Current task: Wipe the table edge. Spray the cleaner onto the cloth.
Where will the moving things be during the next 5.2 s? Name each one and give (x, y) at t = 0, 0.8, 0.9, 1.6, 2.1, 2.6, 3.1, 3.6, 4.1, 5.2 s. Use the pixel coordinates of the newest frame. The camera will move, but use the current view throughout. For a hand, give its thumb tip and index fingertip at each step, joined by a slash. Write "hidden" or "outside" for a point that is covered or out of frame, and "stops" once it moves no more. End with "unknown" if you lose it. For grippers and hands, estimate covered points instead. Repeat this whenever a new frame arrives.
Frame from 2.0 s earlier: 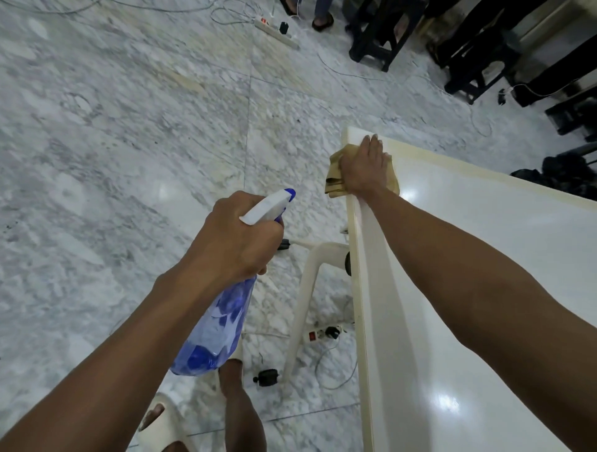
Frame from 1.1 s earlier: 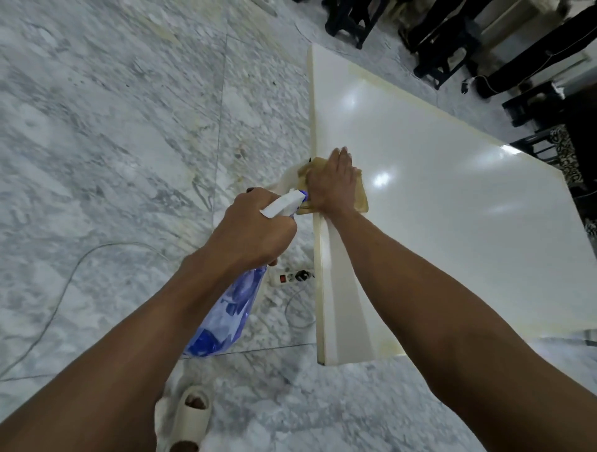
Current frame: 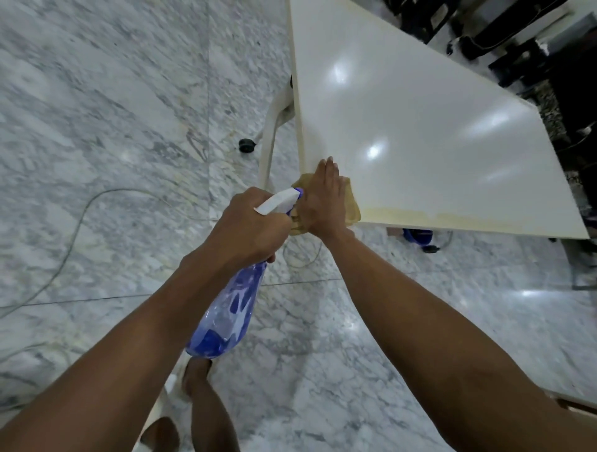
blue spray bottle: (243, 280) (246, 290) (246, 294) (218, 356) (331, 302) (508, 377) outside (576, 330) (531, 317) (539, 301)
tan cleaning cloth: (325, 202) (328, 218) (328, 218) (320, 222) (330, 181) (385, 218) (529, 284) (464, 210) (336, 187) (374, 201)
left hand: (281, 219)/(283, 213) (300, 233)/(294, 235) (302, 238)/(295, 238) (286, 238)/(304, 247) (330, 215)/(341, 214) (509, 293)/(469, 287) outside/(577, 374) (569, 294)/(557, 295) (510, 298)/(496, 293) (523, 283)/(511, 277)
right hand: (302, 191)/(326, 163) (308, 245)/(322, 202) (315, 238)/(319, 204) (349, 195)/(313, 195) (349, 137)/(310, 158) (403, 166)/(362, 200) (559, 231)/(520, 284) (470, 181)/(446, 209) (349, 203)/(316, 192) (387, 221)/(359, 217)

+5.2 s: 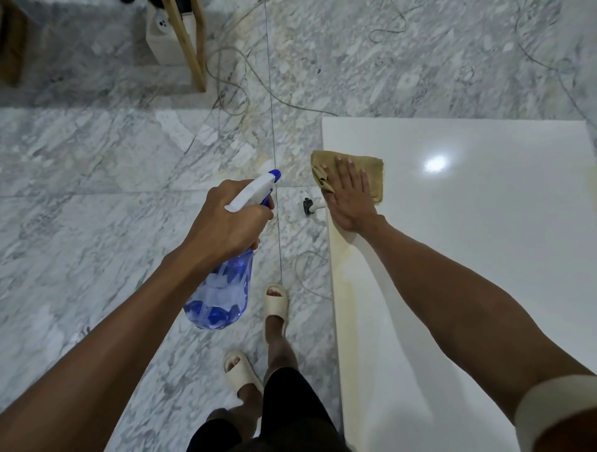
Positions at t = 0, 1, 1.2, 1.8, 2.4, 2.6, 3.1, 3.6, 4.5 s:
blue spray bottle: (231, 261) outside outside outside outside outside outside outside outside
tan cleaning cloth: (348, 177) (368, 365) (367, 404) outside outside outside outside outside outside
left hand: (255, 213)/(262, 212) outside outside outside outside outside outside outside outside
right hand: (329, 192)/(330, 167) (342, 385)/(346, 343) (342, 429)/(343, 381) outside outside outside outside outside outside

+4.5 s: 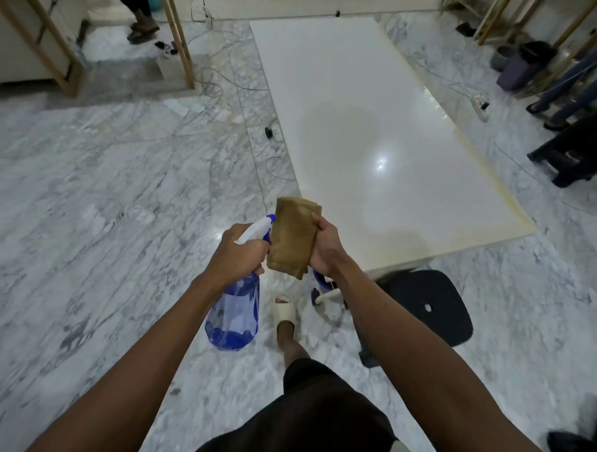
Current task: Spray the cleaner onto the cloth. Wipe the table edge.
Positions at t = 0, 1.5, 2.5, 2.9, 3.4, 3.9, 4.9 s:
blue spray bottle: (239, 291) (185, 11) (206, 12) (204, 22) (208, 37) (215, 49) (227, 85)
tan cleaning cloth: (294, 236) outside (260, 24) (261, 28) (262, 30) (264, 37) (277, 74)
left hand: (258, 249)/(262, 254) outside (211, 2)/(214, 5) (211, 13)/(213, 15) (215, 28)/(216, 30) (221, 32)/(223, 37) (233, 65)/(236, 70)
right hand: (308, 217)/(290, 223) outside (250, 33)/(252, 27) (249, 23)/(260, 19) (250, 26)/(260, 19) (253, 35)/(261, 25) (265, 73)/(273, 61)

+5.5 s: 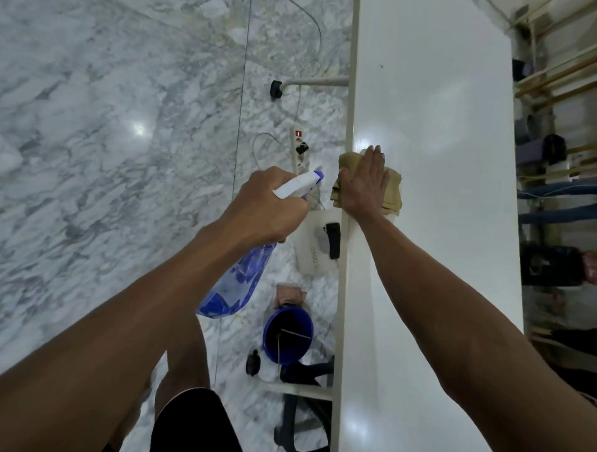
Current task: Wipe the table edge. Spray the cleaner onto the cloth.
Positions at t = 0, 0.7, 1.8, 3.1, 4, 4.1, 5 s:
blue spray bottle: (252, 252) (250, 439) outside outside outside outside outside
tan cleaning cloth: (367, 184) (362, 292) outside outside outside outside outside
left hand: (298, 203)/(302, 202) (300, 386)/(296, 382) outside outside outside outside outside
right hand: (349, 170)/(375, 150) (341, 280)/(368, 257) outside outside outside outside outside

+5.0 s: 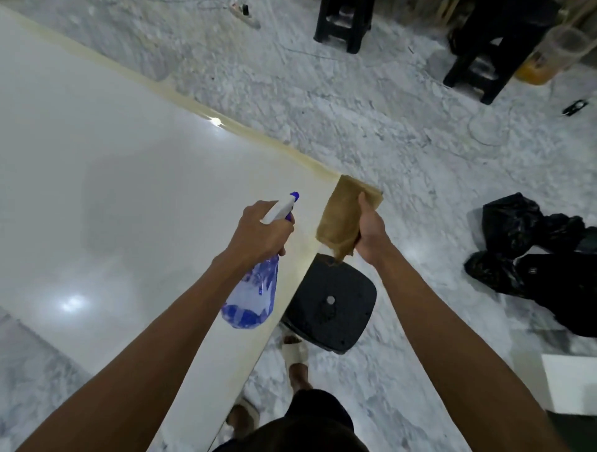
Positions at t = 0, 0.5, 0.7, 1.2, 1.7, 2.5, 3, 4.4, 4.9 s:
blue spray bottle: (257, 270) (255, 249) (249, 260) (235, 308) (179, 400) outside outside outside (311, 428)
tan cleaning cloth: (346, 213) (332, 180) (330, 182) (315, 214) (289, 267) (221, 388) (194, 433) (388, 394) (370, 296)
left hand: (283, 224)/(285, 229) (272, 210)/(278, 211) (269, 221)/(275, 223) (255, 264)/(257, 257) (195, 352)/(203, 343) outside outside outside (354, 363)/(346, 374)
right hand: (360, 191)/(341, 201) (308, 197)/(316, 177) (310, 195)/(316, 176) (294, 227)/(301, 207) (267, 283)/(273, 257) (191, 412)/(205, 373) outside/(177, 425) (445, 382)/(390, 365) (420, 287)/(374, 277)

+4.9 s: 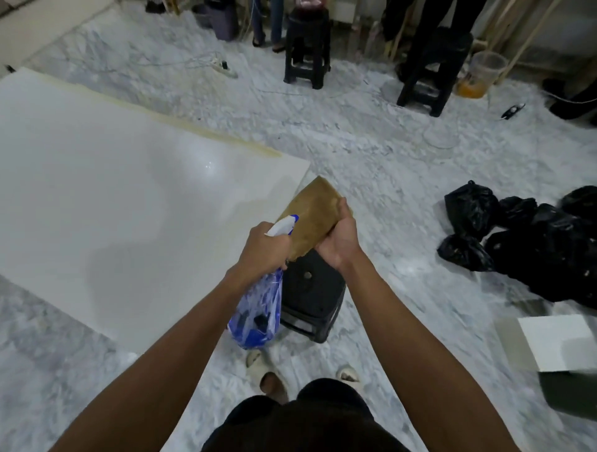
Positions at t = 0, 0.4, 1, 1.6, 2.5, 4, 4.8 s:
blue spray bottle: (261, 291) (246, 229) (251, 193) (251, 205) (233, 233) (130, 403) outside
tan cleaning cloth: (310, 216) (309, 216) (301, 163) (295, 163) (280, 192) (213, 312) outside
left hand: (287, 238)/(286, 253) (270, 189)/(266, 202) (262, 170)/(268, 170) (264, 185)/(269, 183) (246, 212)/(255, 209) (148, 373)/(157, 362) outside
right hand: (341, 199)/(313, 204) (324, 194)/(311, 206) (286, 168)/(296, 158) (281, 170)/(292, 157) (263, 206)/(265, 191) (186, 333)/(194, 310) outside

